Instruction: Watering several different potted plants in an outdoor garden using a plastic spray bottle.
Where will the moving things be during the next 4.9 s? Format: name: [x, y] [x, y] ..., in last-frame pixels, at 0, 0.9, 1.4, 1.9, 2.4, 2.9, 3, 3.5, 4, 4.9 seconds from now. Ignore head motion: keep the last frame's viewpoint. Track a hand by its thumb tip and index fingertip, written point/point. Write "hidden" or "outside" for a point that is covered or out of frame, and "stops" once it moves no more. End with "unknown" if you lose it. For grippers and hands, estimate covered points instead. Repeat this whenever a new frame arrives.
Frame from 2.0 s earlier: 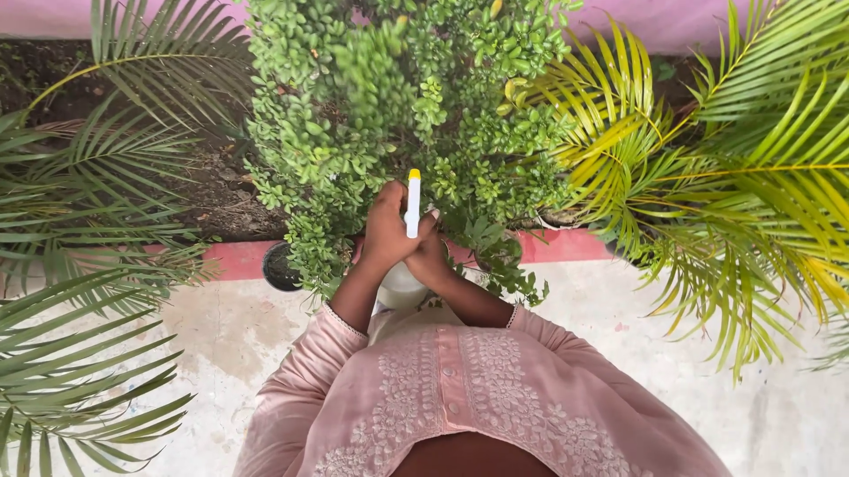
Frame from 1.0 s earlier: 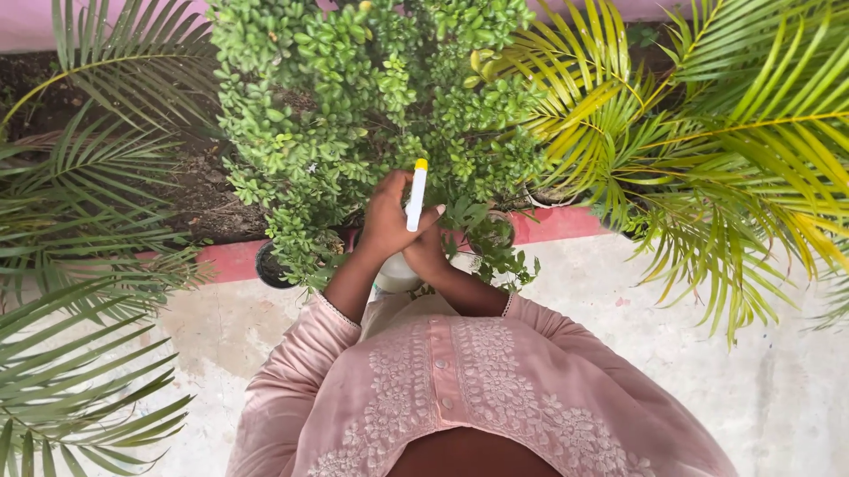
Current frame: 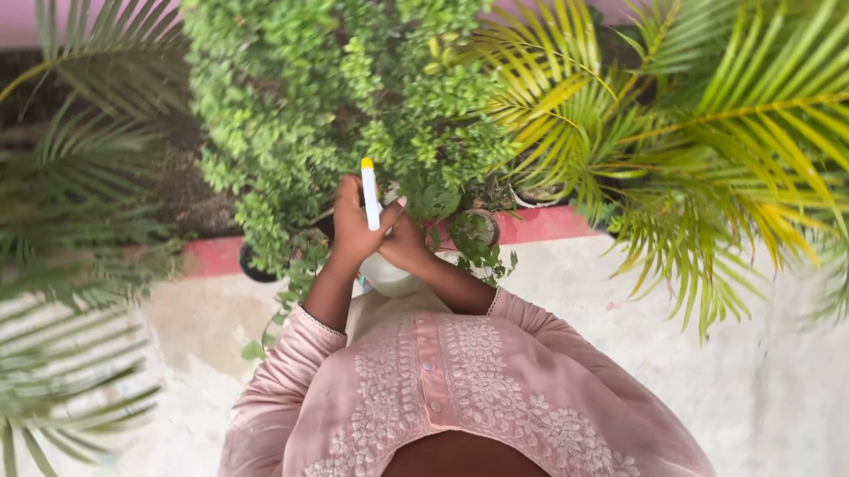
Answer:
white spray bottle with yellow nozzle: [379, 235] [376, 238] [340, 236] [324, 233] [323, 236] [322, 236] [321, 236] [318, 231] [324, 233] [369, 224]
left hand: [401, 202]/[370, 194] [383, 201]/[350, 203] [347, 200]/[311, 198] [335, 199]/[299, 197] [333, 197]/[297, 191] [335, 199]/[301, 190] [334, 202]/[299, 198] [332, 195]/[300, 194] [333, 197]/[302, 190] [338, 195]/[340, 173]
right hand: [363, 235]/[367, 220] [357, 240]/[355, 228] [326, 238]/[324, 225] [310, 236]/[309, 218] [308, 234]/[308, 216] [308, 235]/[311, 218] [311, 238]/[312, 223] [307, 232]/[306, 217] [310, 230]/[311, 215] [350, 216]/[361, 211]

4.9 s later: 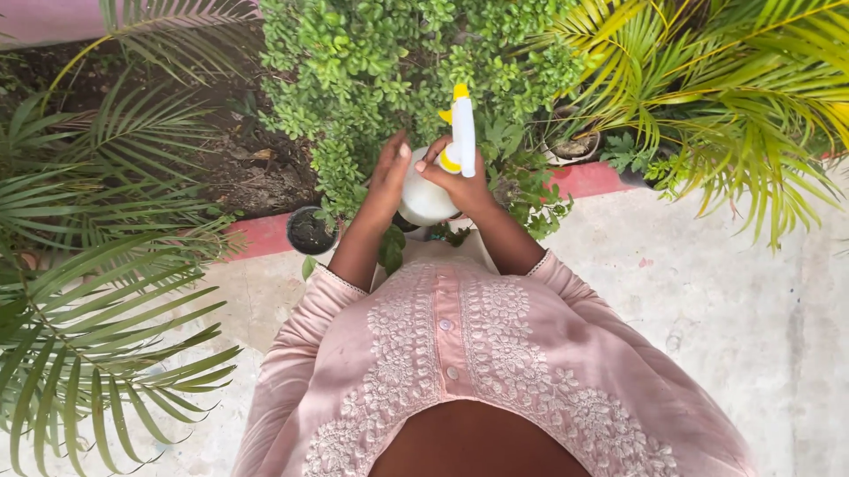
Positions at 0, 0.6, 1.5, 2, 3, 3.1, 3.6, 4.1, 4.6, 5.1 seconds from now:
white spray bottle with yellow nozzle: [439, 176] [462, 170] [413, 183] [420, 183] [414, 188] [415, 188] [416, 190] stops
left hand: [407, 148]/[403, 130] [430, 163]/[430, 158] [387, 187]/[410, 186] [393, 184]/[410, 187] [390, 182]/[416, 185] [392, 181]/[418, 184] [393, 183]/[419, 186] stops
right hand: [420, 168]/[430, 163] [459, 134]/[496, 82] [383, 128]/[382, 116] [396, 124]/[395, 115] [382, 144]/[381, 129] [382, 142]/[384, 132] [381, 149]/[381, 136] [387, 145]/[389, 136] [390, 142]/[394, 134] [392, 142]/[397, 138]

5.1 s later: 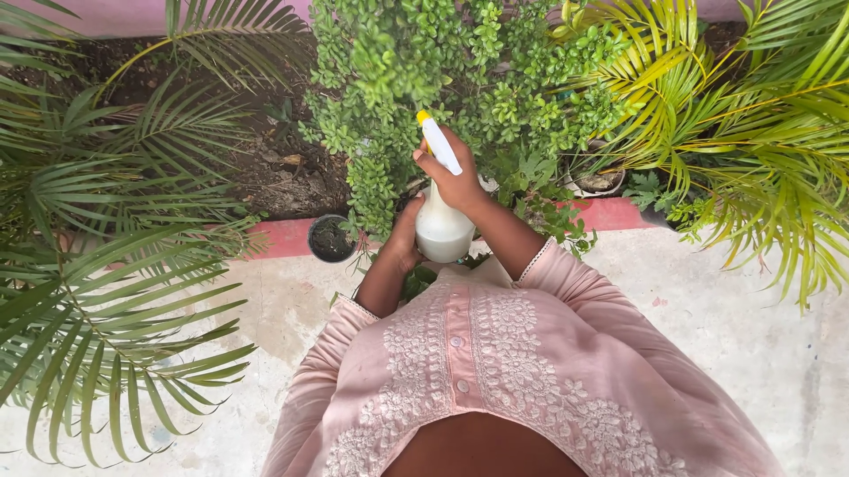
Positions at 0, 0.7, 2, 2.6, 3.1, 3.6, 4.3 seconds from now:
white spray bottle with yellow nozzle: [442, 203] [451, 203] [485, 203] [490, 214] [508, 209] [523, 215] [542, 196]
left hand: [419, 194]/[441, 202] [427, 192]/[422, 204] [464, 195]/[450, 200] [466, 208]/[455, 215] [482, 202]/[467, 210] [500, 202]/[484, 210] [514, 187]/[500, 194]
right hand: [418, 155]/[422, 151] [444, 160]/[442, 146] [499, 154]/[493, 150] [504, 166]/[504, 161] [528, 163]/[528, 161] [548, 170]/[551, 170] [560, 151]/[564, 148]

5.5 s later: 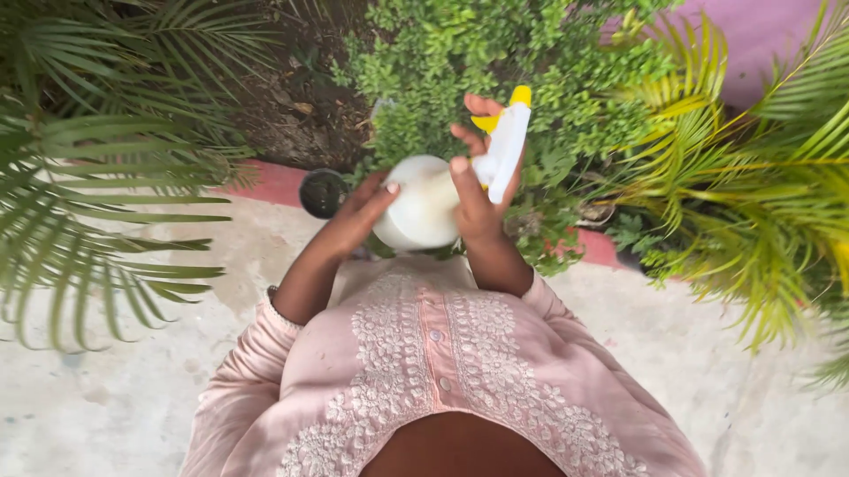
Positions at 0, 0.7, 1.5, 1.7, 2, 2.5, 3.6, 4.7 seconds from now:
white spray bottle with yellow nozzle: [443, 189] [326, 166] [336, 158] [338, 158] [342, 163] [341, 159] [331, 146] [332, 137]
left hand: [394, 187]/[395, 169] [303, 150]/[315, 166] [312, 144]/[316, 162] [311, 141]/[314, 152] [316, 146]/[313, 158] [320, 143]/[306, 140] [308, 135]/[311, 145] [349, 135]/[339, 60]
right hand: [458, 160]/[505, 103] [348, 117]/[354, 111] [359, 111]/[367, 109] [363, 111]/[370, 103] [369, 117]/[375, 110] [374, 120]/[380, 113] [343, 94]/[351, 86] [321, 130]/[329, 125]

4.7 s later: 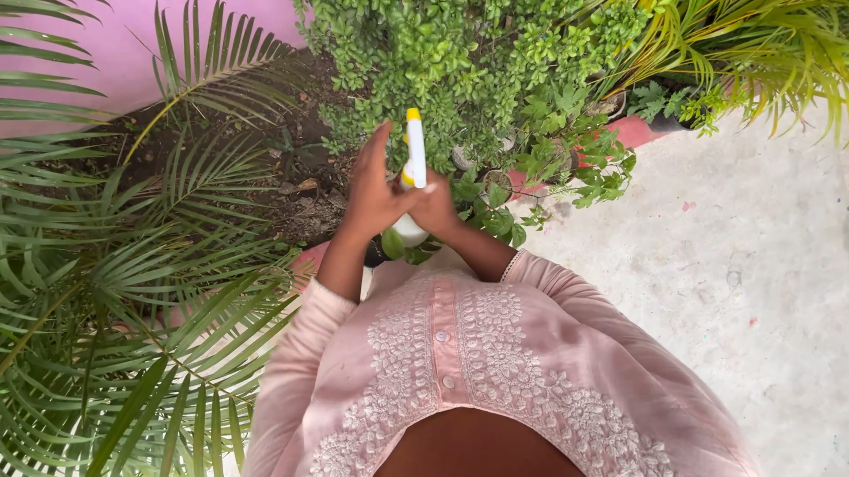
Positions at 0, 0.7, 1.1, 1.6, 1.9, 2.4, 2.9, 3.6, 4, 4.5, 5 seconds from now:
white spray bottle with yellow nozzle: [413, 189] [410, 188] [410, 187] [408, 188] [408, 189] [412, 193] [392, 194] [389, 195] [388, 195] [389, 207] [386, 209]
left hand: [431, 180]/[386, 120] [437, 163]/[405, 139] [436, 160]/[405, 140] [433, 159]/[399, 148] [431, 160]/[398, 150] [434, 167]/[403, 155] [408, 159]/[380, 149] [411, 162]/[391, 157] [407, 158]/[389, 154] [405, 169]/[385, 150] [401, 171]/[382, 159]
right hand: [395, 188]/[399, 180] [395, 190]/[396, 186] [395, 189]/[396, 187] [395, 191]/[394, 186] [394, 191]/[395, 186] [395, 194]/[396, 189] [378, 210]/[376, 183] [380, 209]/[379, 189] [380, 214]/[380, 203] [378, 212]/[375, 200] [375, 219]/[373, 207]

